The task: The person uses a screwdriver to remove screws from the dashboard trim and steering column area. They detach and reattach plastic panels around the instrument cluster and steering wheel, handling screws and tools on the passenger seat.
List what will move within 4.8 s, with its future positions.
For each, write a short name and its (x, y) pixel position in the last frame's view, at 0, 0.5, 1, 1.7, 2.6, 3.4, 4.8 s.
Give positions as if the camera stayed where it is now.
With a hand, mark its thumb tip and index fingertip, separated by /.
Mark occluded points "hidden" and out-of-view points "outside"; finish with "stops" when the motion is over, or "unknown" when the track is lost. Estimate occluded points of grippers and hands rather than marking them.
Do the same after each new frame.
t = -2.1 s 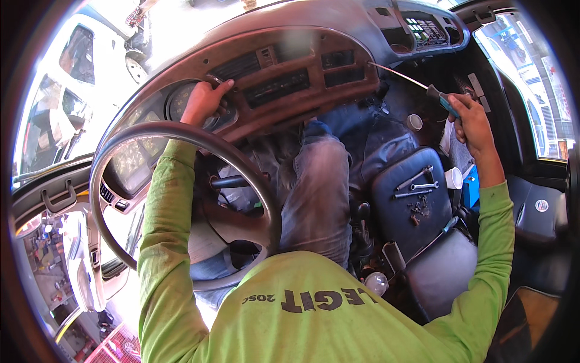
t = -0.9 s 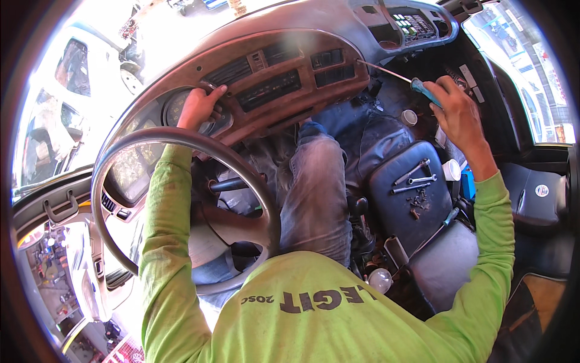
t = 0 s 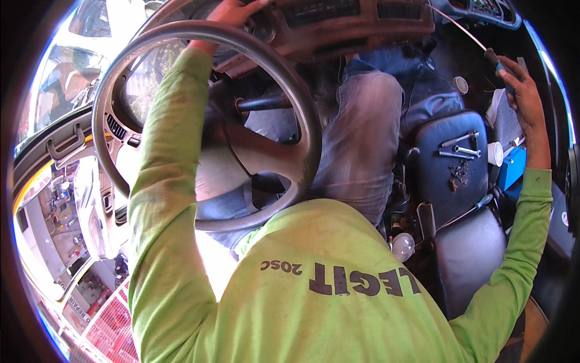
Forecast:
long screwdriver with blue and black handle: (487, 52) (492, 54) (494, 54) (516, 70) (127, 210) (121, 203) (388, 101)
left hand: (263, 7)/(251, 13) (83, 147)/(86, 140) (89, 159)/(111, 149) (96, 157)/(96, 155) (111, 213)/(122, 196) (108, 205)/(118, 189) (276, 21)/(270, 34)
right hand: (504, 71)/(502, 53) (502, 69)/(502, 52) (508, 73)/(505, 56) (518, 95)/(521, 79) (270, 1)/outside outside (372, 128)/(358, 118)

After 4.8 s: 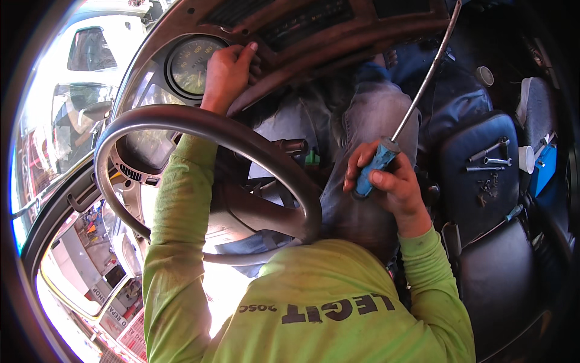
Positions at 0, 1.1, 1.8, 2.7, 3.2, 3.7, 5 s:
long screwdriver with blue and black handle: (396, 136) (347, 168) (214, 165) (225, 166) stops
left hand: (255, 45)/(254, 60) (357, 165)/(356, 177) (191, 130)/(221, 114) (200, 141)/(231, 123) unknown
right hand: (375, 177)/(361, 161) (382, 227)/(384, 198) (484, 198)/(487, 196) (487, 190)/(488, 189) (486, 191)/(488, 188) (477, 196)/(480, 193) (476, 188)/(479, 187)

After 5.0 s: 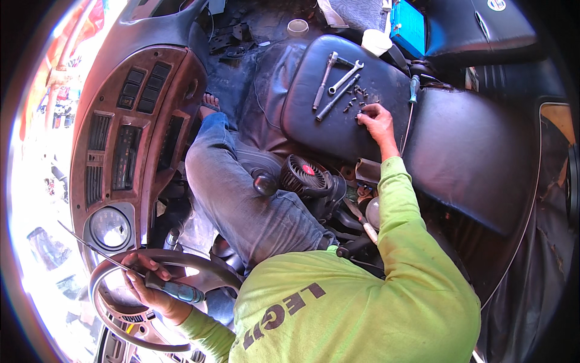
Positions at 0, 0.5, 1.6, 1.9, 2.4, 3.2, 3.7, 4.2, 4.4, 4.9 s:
long screwdriver with blue and black handle: (145, 277) (147, 277) (184, 234) (180, 237) (220, 249) (229, 231) (223, 233) (207, 184) (194, 171) (166, 187)
small dark screw: hidden hidden (206, 227) (194, 231) (167, 256) (139, 283) (134, 278) (104, 197) (105, 191) (107, 209)
left hand: (124, 273)/(131, 254) (126, 271)/(131, 253) (200, 234)/(208, 229) (195, 237)/(199, 231) (130, 307)/(126, 297) (136, 291)/(135, 284) (130, 286)/(129, 277) (120, 267)/(121, 257) (122, 248)/(119, 238) (124, 200)/(116, 191)
right hand: (361, 115)/(364, 110) (361, 103)/(367, 100) (214, 227)/(206, 223) (216, 243)/(197, 215) (250, 260)/(237, 238) (261, 237)/(253, 214) (259, 237)/(248, 220) (247, 201)/(233, 181) (230, 183)/(218, 164) (192, 192)/(182, 173)

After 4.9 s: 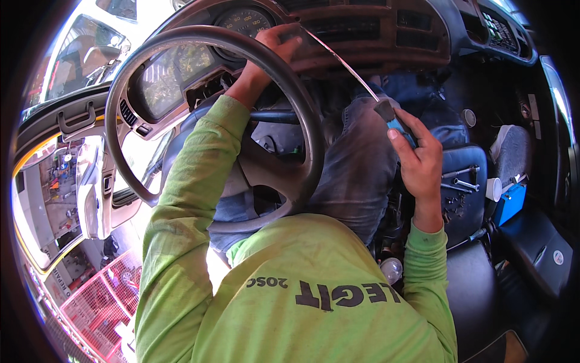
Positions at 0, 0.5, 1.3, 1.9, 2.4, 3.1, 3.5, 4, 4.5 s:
long screwdriver with blue and black handle: (374, 97) (368, 68) (352, 27) (344, 31) (342, 41) (346, 41) (347, 41) (341, 41) (346, 45)
small dark screw: (302, 26) (301, 21) (289, 19) (290, 20) stops
left hand: (299, 41)/(294, 27) (309, 38)/(296, 21) (304, 36)/(301, 28) (303, 35)/(298, 30) (321, 33)/(337, 38) (316, 28)/(337, 30) (320, 28)/(336, 35) (304, 27)/(316, 33) (300, 28)/(291, 35)
right hand: (392, 131)/(397, 112) (389, 99)/(395, 79) (381, 44)/(380, 18) (373, 57)/(373, 31) (366, 69)/(378, 45) (374, 74)/(391, 50) (376, 75)/(392, 53) (368, 67)/(387, 39) (376, 81)/(389, 55)

